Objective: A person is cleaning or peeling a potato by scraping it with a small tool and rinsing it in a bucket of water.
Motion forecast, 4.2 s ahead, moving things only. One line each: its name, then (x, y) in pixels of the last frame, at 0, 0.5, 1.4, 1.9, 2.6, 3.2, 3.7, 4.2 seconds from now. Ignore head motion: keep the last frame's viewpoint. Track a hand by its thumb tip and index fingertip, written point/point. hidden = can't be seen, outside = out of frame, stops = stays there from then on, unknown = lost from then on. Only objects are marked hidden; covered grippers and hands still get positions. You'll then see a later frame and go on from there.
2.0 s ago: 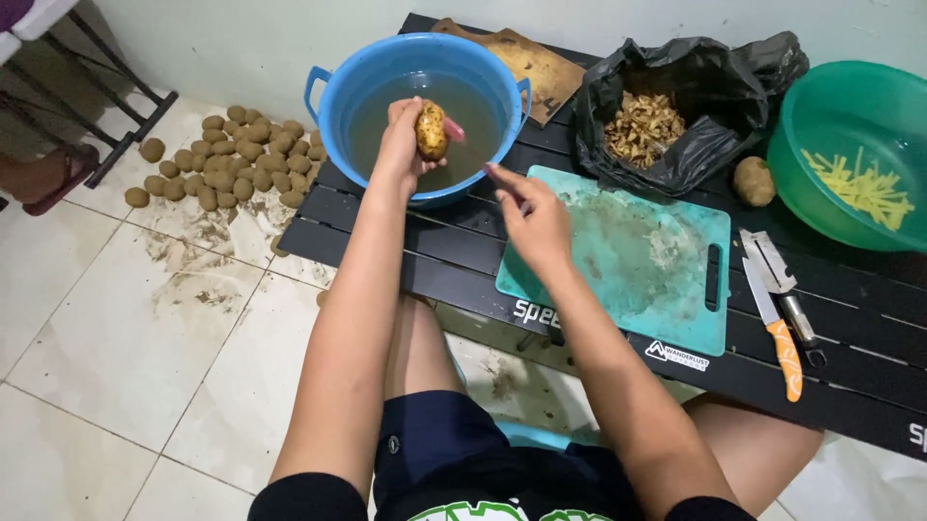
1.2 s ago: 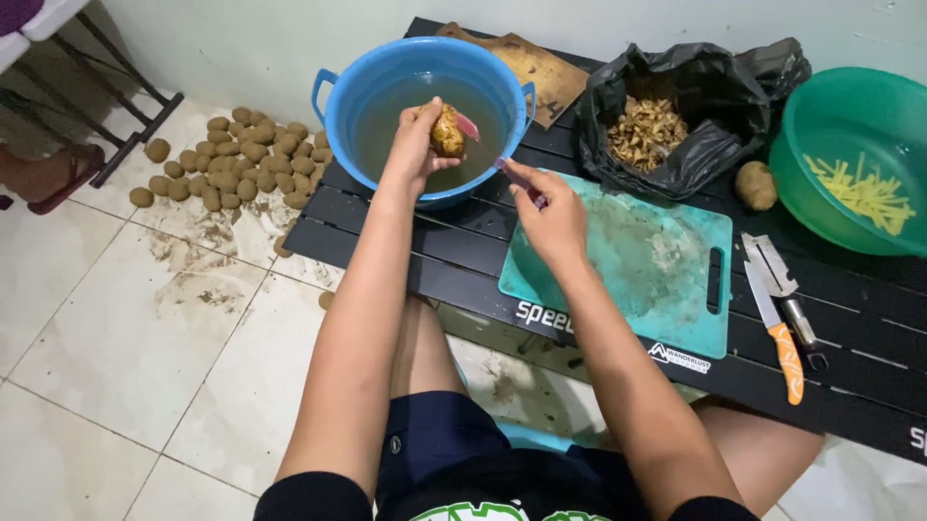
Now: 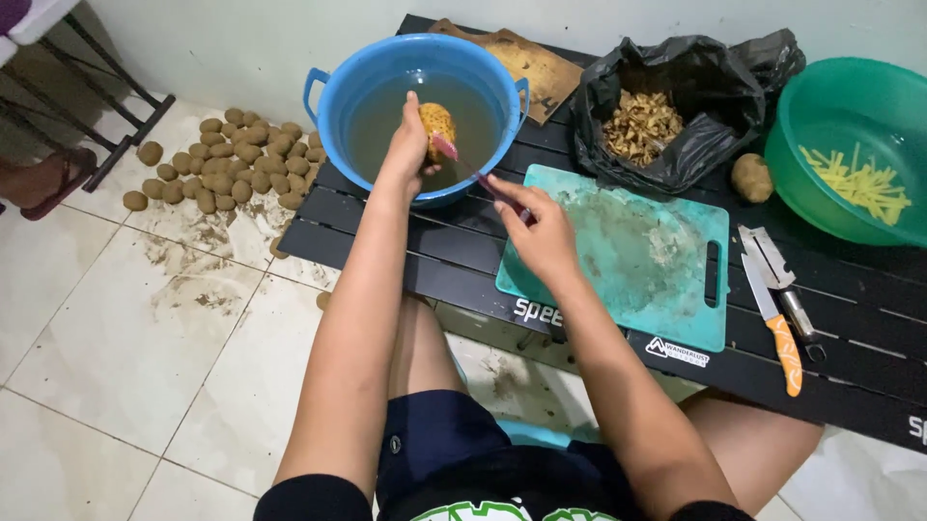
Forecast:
pink toothbrush: (481, 179) (480, 177) (474, 157) (474, 160) (488, 174) (481, 171) (490, 164) (482, 164)
left hand: (409, 91)/(443, 121) (408, 87)/(437, 107) (416, 93)/(436, 108) (418, 96)/(431, 112) (412, 89)/(431, 97) (398, 90)/(413, 96) (405, 90)/(414, 94) (409, 92)/(423, 96)
right hand: (501, 204)/(491, 178) (501, 198)/(490, 178) (490, 176)/(480, 160) (485, 178)/(479, 158) (505, 196)/(497, 176) (499, 187)/(485, 174) (507, 182)/(498, 170) (499, 181)/(488, 168)

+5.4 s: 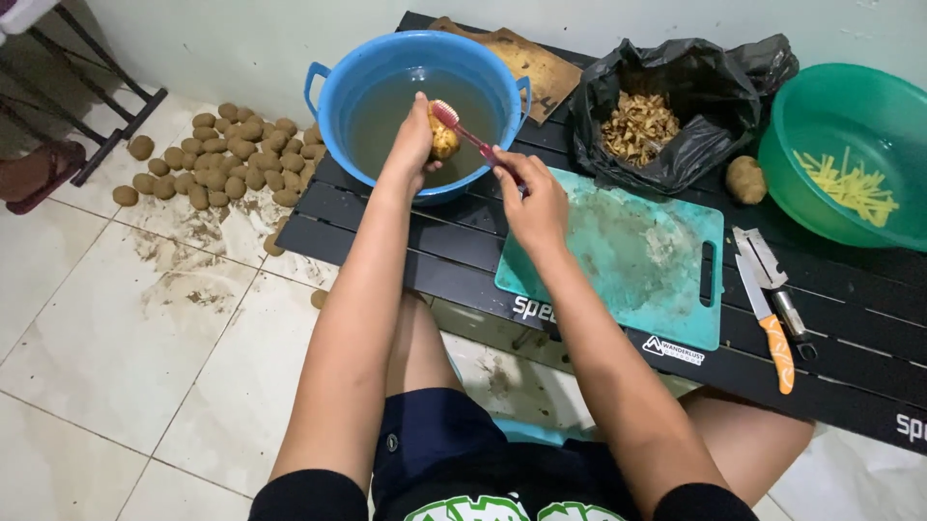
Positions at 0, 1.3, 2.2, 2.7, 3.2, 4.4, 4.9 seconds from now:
wet yellow-brown potato: (442, 133) (443, 136) (446, 131) (437, 122) (427, 113) (441, 118) (437, 112)
pink toothbrush: (484, 148) (487, 144) (492, 141) (510, 142) (508, 140) (472, 146) (483, 153)
left hand: (418, 92)/(442, 111) (423, 93)/(441, 120) (428, 82)/(444, 101) (439, 147)/(437, 132) (421, 89)/(422, 90) (432, 97)/(437, 88) (424, 93)/(428, 83)
right hand: (499, 168)/(492, 153) (499, 164)/(496, 146) (505, 158)/(499, 145) (529, 170)/(526, 152) (521, 164)/(520, 154) (479, 174)/(478, 152) (493, 187)/(494, 162)

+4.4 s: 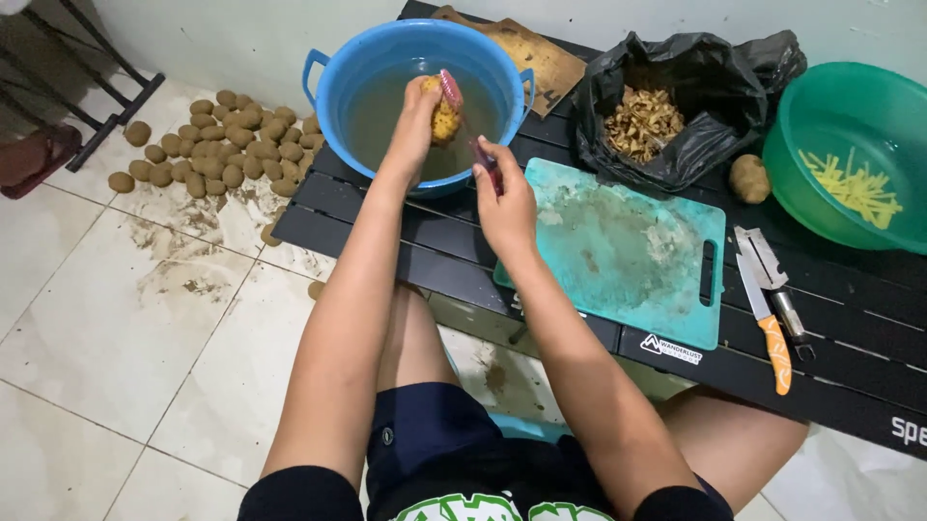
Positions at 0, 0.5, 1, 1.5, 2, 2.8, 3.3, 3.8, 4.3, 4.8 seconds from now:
wet yellow-brown potato: (442, 110) (438, 104) (445, 106) (450, 107) (447, 114) (457, 162) (448, 169) (424, 162) (421, 160) (426, 169)
pink toothbrush: (474, 139) (485, 146) (479, 159) (487, 155) (508, 120) (522, 149) (528, 177) (506, 206) (490, 204) (467, 197)
blue plastic basin with handles: (419, 104) (419, 104) (419, 104) (419, 104) (419, 104) (433, 141) (440, 160) stops
left hand: (433, 88)/(439, 79) (426, 84)/(429, 73) (436, 87)/(441, 79) (441, 86)/(448, 80) (440, 94)/(441, 90) (456, 138)/(453, 139) (455, 138)/(442, 145) (417, 128)/(424, 135) (399, 132)/(417, 140) (409, 137)/(426, 138)
right hand: (480, 168)/(479, 145) (494, 181)/(495, 156) (488, 190)/(486, 166) (496, 185)/(494, 160) (486, 152)/(506, 168) (488, 198)/(493, 208) (509, 225)/(518, 237) (521, 245)/(518, 235) (501, 227)/(504, 210) (481, 214)/(485, 207)

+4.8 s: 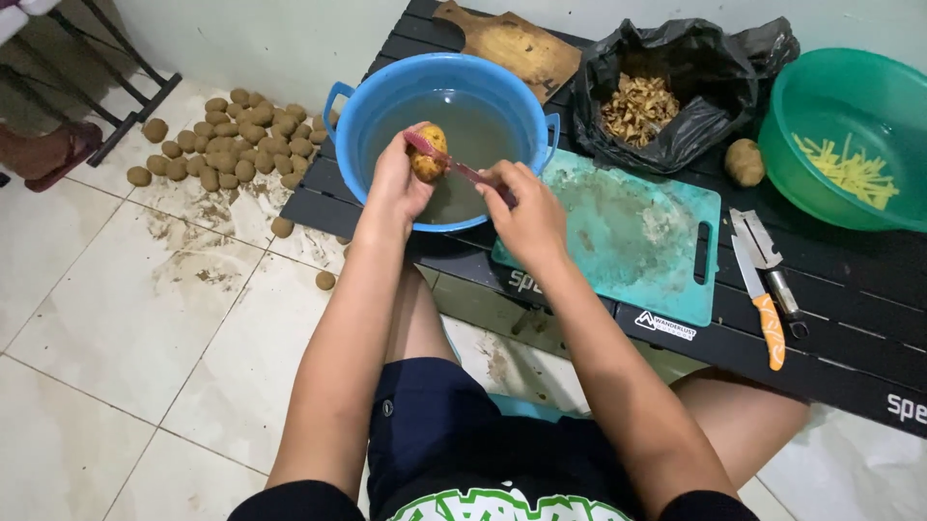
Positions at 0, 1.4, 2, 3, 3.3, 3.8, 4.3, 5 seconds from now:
wet yellow-brown potato: (427, 152) (441, 154) (442, 157) (450, 158) (445, 156) stops
pink toothbrush: (463, 171) (506, 192) (508, 202) (511, 196) (518, 194) (518, 189) (495, 198) (514, 181)
left hand: (412, 120)/(428, 123) (427, 131)/(433, 123) (429, 132)/(434, 124) (439, 134)/(443, 126) (435, 132)/(438, 122) (437, 130)/(432, 121) (433, 122)/(420, 117) (421, 127)/(428, 126)
right hand: (478, 187)/(481, 181) (518, 211)/(522, 200) (524, 222)/(528, 210) (533, 216)/(532, 203) (541, 214)/(542, 200) (540, 211)/(539, 196) (509, 227)/(508, 212) (526, 210)/(527, 196)

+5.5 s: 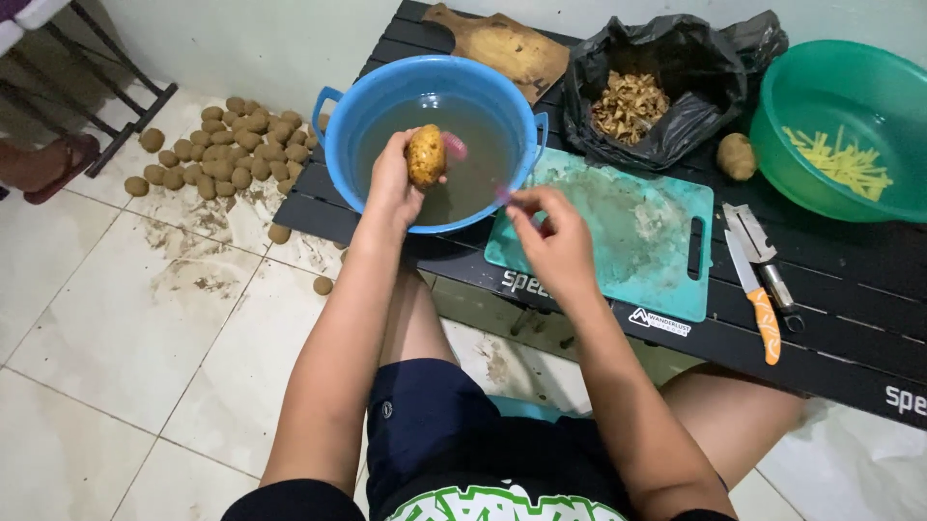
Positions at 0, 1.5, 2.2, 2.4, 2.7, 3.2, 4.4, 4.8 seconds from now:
wet yellow-brown potato: (424, 155) (431, 155) (449, 162) (455, 159) (460, 146) (462, 150) (443, 159) (432, 147)
pink toothbrush: (497, 188) (491, 199) (503, 195) (521, 178) (529, 172) (523, 183) (520, 171) (524, 172)
left hand: (411, 129)/(426, 131) (415, 126)/(436, 130) (441, 132)/(461, 127) (447, 139)/(464, 123) (485, 159)/(466, 122) (493, 172)/(476, 127) (462, 180)/(444, 144) (463, 190)/(444, 158)
right hand: (511, 213)/(513, 200) (506, 224)/(508, 211) (521, 221)/(523, 208) (539, 208)/(544, 197) (548, 202)/(552, 193) (539, 215)/(544, 206) (536, 196)/(540, 187) (542, 199)/(548, 188)

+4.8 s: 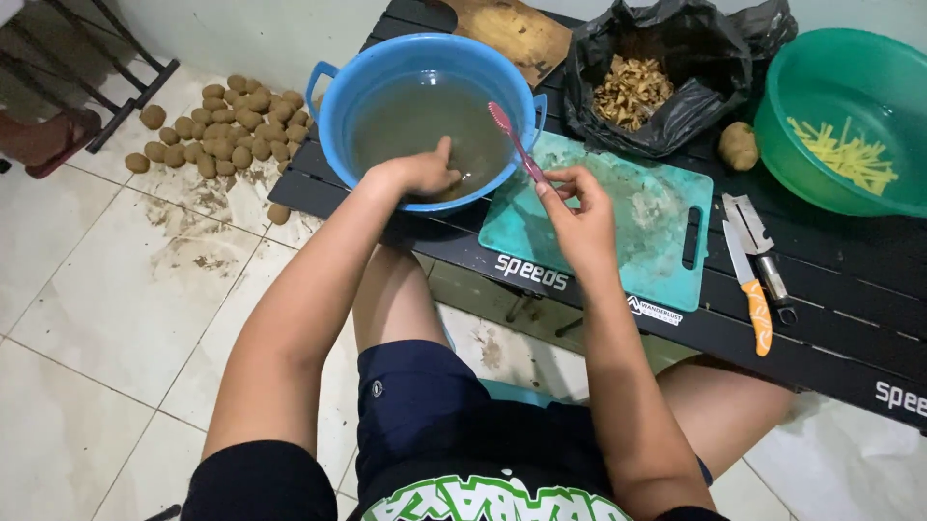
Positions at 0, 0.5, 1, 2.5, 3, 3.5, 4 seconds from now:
wet yellow-brown potato: (432, 129) (414, 109) (425, 127) (443, 137) (449, 143) (447, 139) (436, 131)
pink toothbrush: (524, 156) (496, 161) (500, 129) (481, 168) (485, 170) (510, 172) (506, 161)
left hand: (463, 175)/(445, 142) (430, 71)/(430, 93) (419, 90)/(436, 112) (442, 99)/(455, 115) (460, 105)/(469, 128) (435, 102)/(446, 117) (436, 92)/(435, 104)
right hand: (542, 185)/(548, 174) (514, 176)/(505, 168) (525, 168)/(520, 137) (490, 199)/(486, 179) (496, 203)/(494, 183) (522, 209)/(521, 186) (518, 198)/(520, 173)

